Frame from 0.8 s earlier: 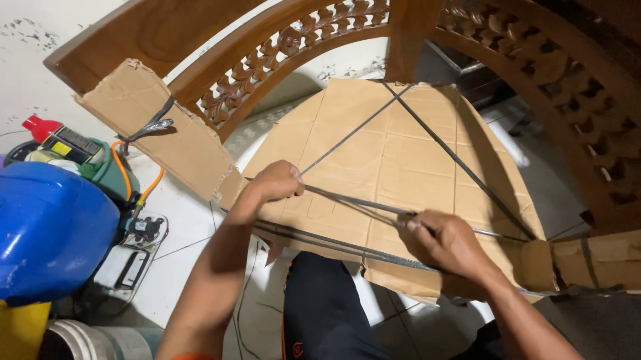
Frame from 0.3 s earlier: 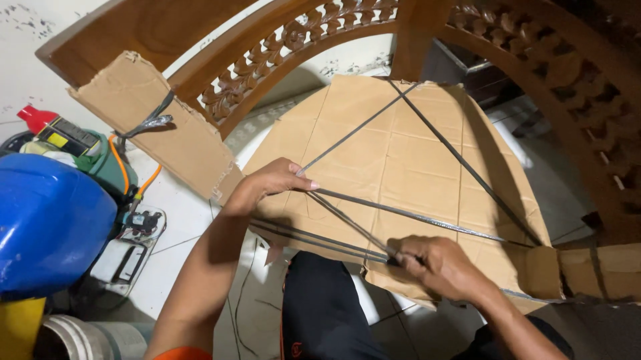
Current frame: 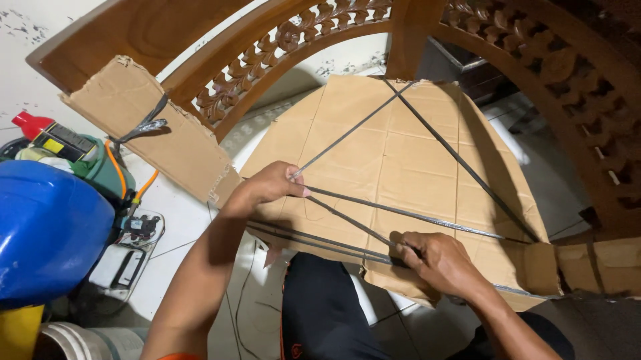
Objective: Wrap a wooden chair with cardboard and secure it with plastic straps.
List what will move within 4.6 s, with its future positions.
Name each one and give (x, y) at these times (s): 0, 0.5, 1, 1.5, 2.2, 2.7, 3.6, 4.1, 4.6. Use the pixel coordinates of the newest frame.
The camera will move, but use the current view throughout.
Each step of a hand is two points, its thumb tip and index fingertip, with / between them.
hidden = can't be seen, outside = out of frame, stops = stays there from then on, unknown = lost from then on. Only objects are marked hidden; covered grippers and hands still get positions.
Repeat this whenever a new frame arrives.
dark gray plastic strap: (329, 208) (326, 176) (304, 161) (299, 165) (312, 157) (320, 196) (325, 164) (304, 159) (314, 165)
left hand: (309, 194)/(298, 191) (304, 178)/(297, 175) (296, 169)/(292, 168) (295, 170)/(291, 164) (311, 178)/(294, 166) (309, 187)/(306, 186) (302, 168)/(302, 173) (305, 166)/(300, 164) (310, 178)/(304, 170)
right hand: (397, 247)/(411, 259) (358, 164)/(356, 151) (300, 145)/(299, 144) (293, 164)/(289, 170) (340, 113)/(336, 97) (360, 207)/(347, 195) (357, 153)/(354, 131) (304, 163)/(299, 161) (327, 160)/(337, 166)

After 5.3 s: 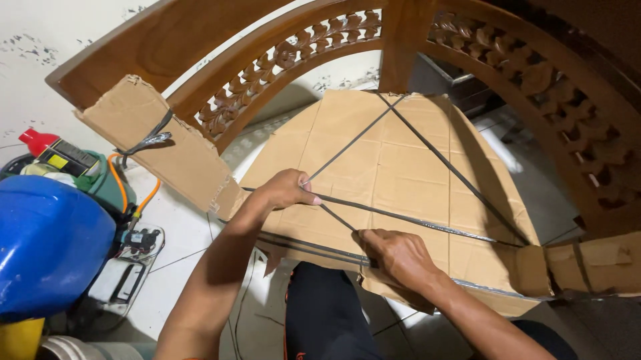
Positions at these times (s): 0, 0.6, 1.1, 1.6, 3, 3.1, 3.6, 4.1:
dark gray plastic strap: (330, 212) (321, 163) (312, 165) (328, 189) (328, 165) stops
left hand: (317, 203)/(307, 195) (301, 175)/(302, 176) (306, 173)/(303, 176) (312, 194)/(312, 176) (399, 249)/(380, 201) (402, 257)/(386, 208) (398, 284)/(402, 234) (384, 286)/(386, 239)
right hand: (374, 250)/(364, 242) (346, 182)/(338, 168) (313, 173)/(306, 163) (380, 195)/(382, 198) (457, 210)/(459, 194) (459, 210)/(460, 194) (466, 214)/(462, 201) (457, 238)/(455, 222)

